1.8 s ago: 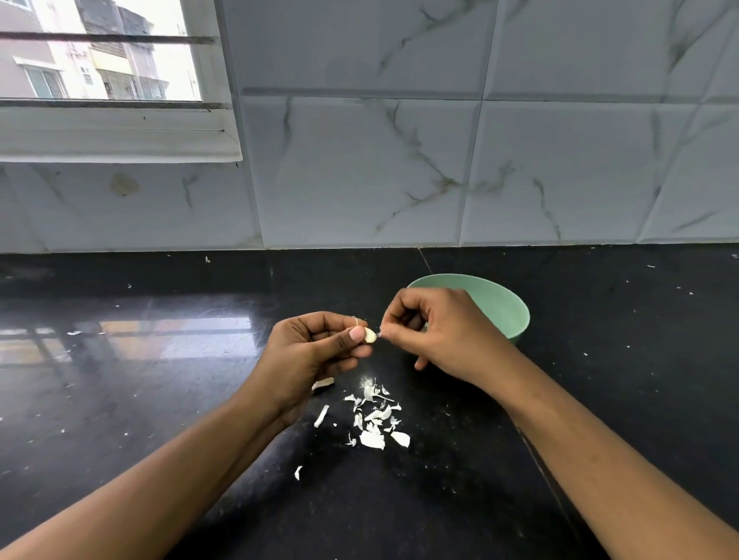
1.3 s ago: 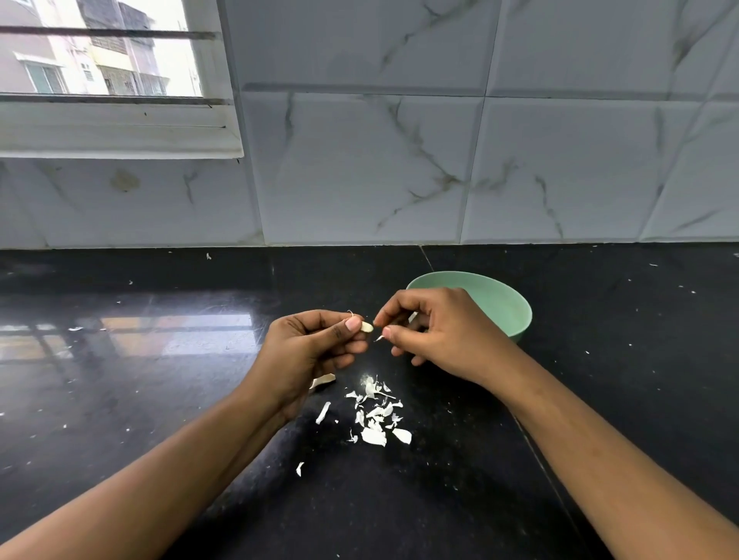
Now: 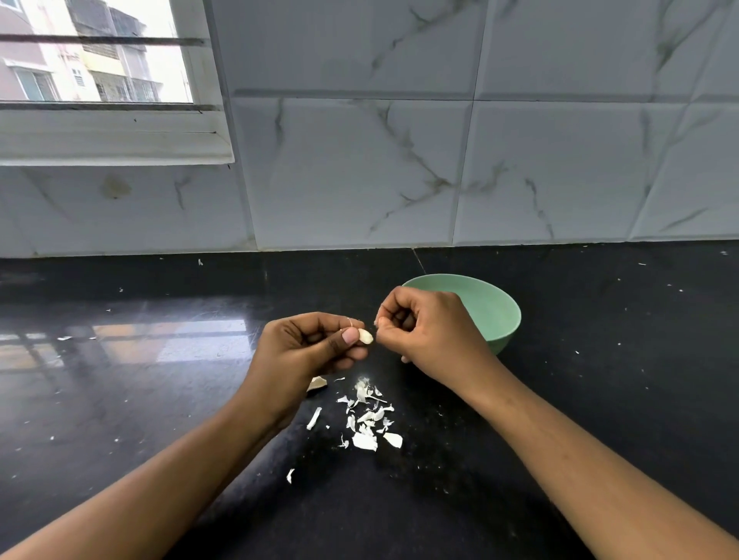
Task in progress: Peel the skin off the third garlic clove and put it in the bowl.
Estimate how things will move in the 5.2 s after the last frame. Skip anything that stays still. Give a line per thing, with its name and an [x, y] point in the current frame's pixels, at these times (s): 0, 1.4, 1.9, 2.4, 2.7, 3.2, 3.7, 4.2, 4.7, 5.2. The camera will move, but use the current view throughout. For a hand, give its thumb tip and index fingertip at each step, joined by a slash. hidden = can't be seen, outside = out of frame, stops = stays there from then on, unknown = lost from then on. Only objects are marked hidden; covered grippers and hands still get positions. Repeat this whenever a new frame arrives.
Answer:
left hand: [355, 338]/[362, 329] [351, 336]/[351, 334] [363, 346]/[366, 345] [354, 334]/[358, 330] [353, 337]/[354, 328] [364, 347]/[361, 334] [368, 349]/[372, 330] [364, 344]/[369, 335] [364, 343]/[367, 334] [356, 338]/[370, 332]
right hand: [375, 322]/[379, 328] [359, 337]/[358, 335] [368, 340]/[374, 343] [388, 329]/[375, 335] [373, 322]/[375, 331] [364, 340]/[365, 343] [364, 337]/[375, 346] [363, 331]/[374, 338] [362, 334]/[371, 339] [370, 328]/[374, 337]

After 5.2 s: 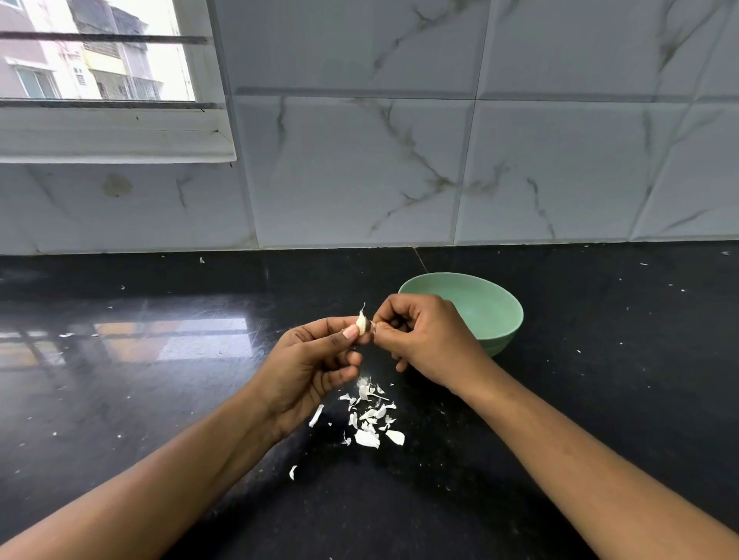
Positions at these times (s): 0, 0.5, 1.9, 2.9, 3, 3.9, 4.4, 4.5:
small pale garlic clove: [361, 324] [355, 325] [351, 335] [360, 334] [361, 333] [360, 334] [365, 330] [366, 329]
left hand: [358, 335]/[373, 329] [355, 335]/[363, 324] [356, 344]/[354, 335] [362, 342]/[364, 349] [360, 338]/[364, 345] [363, 345]/[359, 332] stops
right hand: [373, 325]/[376, 335] [382, 343]/[379, 340] [369, 331]/[382, 336] [361, 341]/[352, 324] [361, 339]/[355, 324] [363, 323]/[367, 328] [361, 316]/[362, 329] [361, 312]/[360, 330]

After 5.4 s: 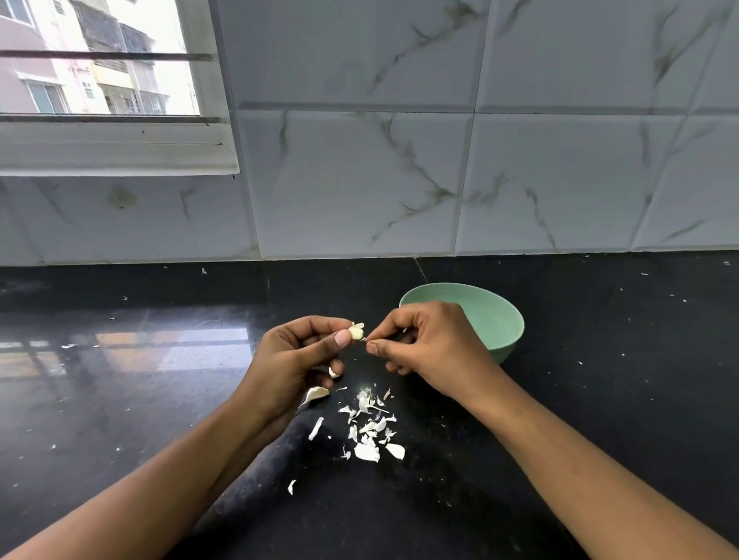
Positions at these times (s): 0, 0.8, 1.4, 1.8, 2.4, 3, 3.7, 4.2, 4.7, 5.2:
small pale garlic clove: [356, 333] [360, 337] [363, 330] [361, 328] [355, 330] [362, 345] [365, 349] [363, 340] [362, 342] [360, 336]
left hand: [350, 343]/[353, 332] [361, 348]/[359, 336] [364, 349]/[363, 340] [352, 339]/[355, 337] [347, 331]/[347, 331] [351, 348]/[356, 348] [359, 349]/[359, 351] [362, 352]/[364, 337] [362, 355]/[367, 342] [358, 347]/[364, 337]
right hand: [365, 343]/[368, 342] [366, 330]/[350, 319] [359, 336]/[361, 323] [352, 335]/[357, 338] [359, 344]/[367, 356] [372, 359]/[383, 360] [364, 349]/[365, 347] [361, 344]/[372, 344] [362, 340]/[370, 344] [373, 343]/[374, 320]

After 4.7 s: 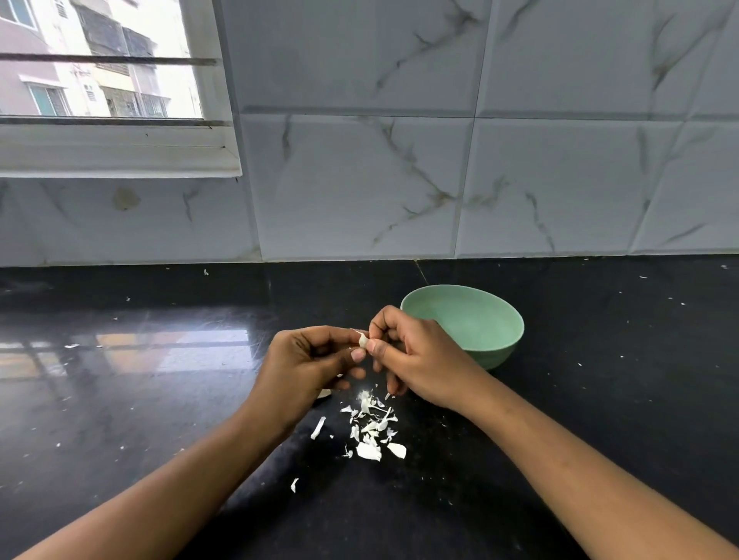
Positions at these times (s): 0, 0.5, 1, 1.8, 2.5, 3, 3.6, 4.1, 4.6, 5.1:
left hand: [364, 355]/[369, 343] [361, 347]/[366, 337] [359, 347]/[367, 345] [367, 351]/[365, 349] [357, 346]/[362, 358] [360, 343]/[367, 357] [360, 341]/[366, 348] [352, 342]/[365, 336] [352, 347]/[359, 321] [353, 345]/[357, 332]
right hand: [364, 340]/[372, 345] [375, 343]/[376, 320] [367, 340]/[371, 338] [372, 331]/[373, 347] [365, 325]/[369, 349] [364, 326]/[360, 349] [363, 342]/[369, 345] [369, 329]/[368, 344] [374, 352]/[378, 348] [374, 360]/[389, 352]

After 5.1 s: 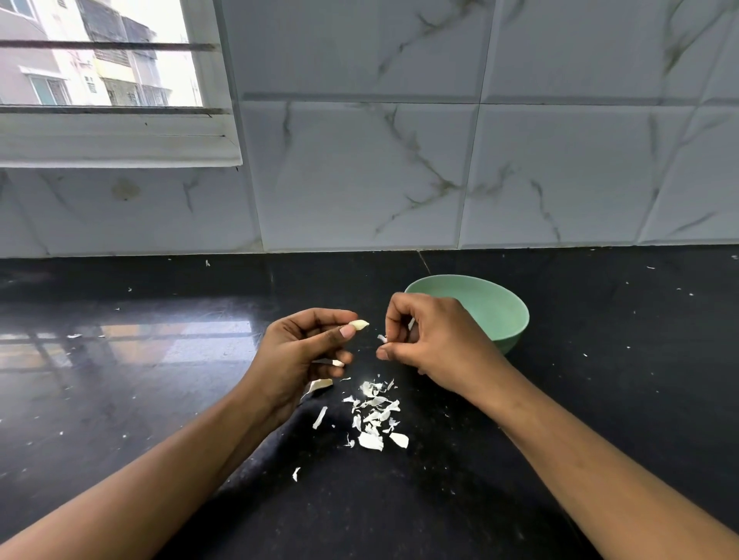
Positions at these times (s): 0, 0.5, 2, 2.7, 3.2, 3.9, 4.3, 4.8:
small pale garlic clove: [358, 324] [360, 329] [366, 328] [369, 335] [366, 335] [379, 338] [378, 340] [367, 340]
left hand: [355, 335]/[359, 321] [359, 338]/[360, 327] [362, 333]/[364, 334] [366, 339]/[365, 336] [361, 339]/[364, 344] [367, 338]/[348, 365] [368, 344]/[363, 341] [369, 345]/[370, 343]
right hand: [376, 350]/[391, 341] [367, 340]/[384, 344] [368, 324]/[370, 328] [377, 331]/[389, 343] [374, 343]/[361, 331] [384, 343]/[380, 335] [381, 341]/[379, 340] [365, 336]/[371, 353]

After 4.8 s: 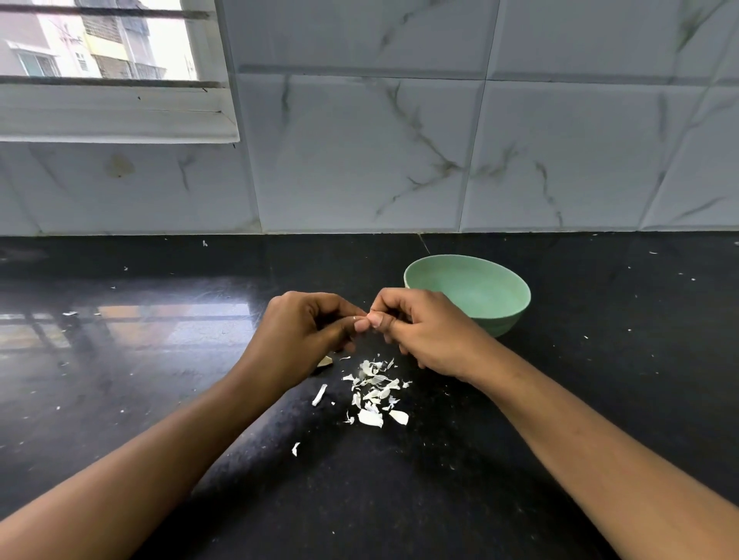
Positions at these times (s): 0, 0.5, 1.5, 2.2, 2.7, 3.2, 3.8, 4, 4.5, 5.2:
left hand: [370, 322]/[371, 321] [370, 321]/[373, 316] [370, 323]/[369, 336] [366, 321]/[377, 346] [364, 311]/[372, 324] [363, 296]/[369, 341] [366, 314]/[376, 337] [373, 313]/[375, 340] [369, 312]/[375, 341] [369, 317]/[381, 337]
right hand: [365, 314]/[371, 331] [381, 317]/[394, 328] [372, 315]/[375, 320] [374, 318]/[380, 323] [380, 313]/[382, 316] [369, 316]/[370, 310] [377, 309]/[374, 303] [376, 312]/[372, 306] [369, 310]/[366, 296] [373, 307]/[372, 304]

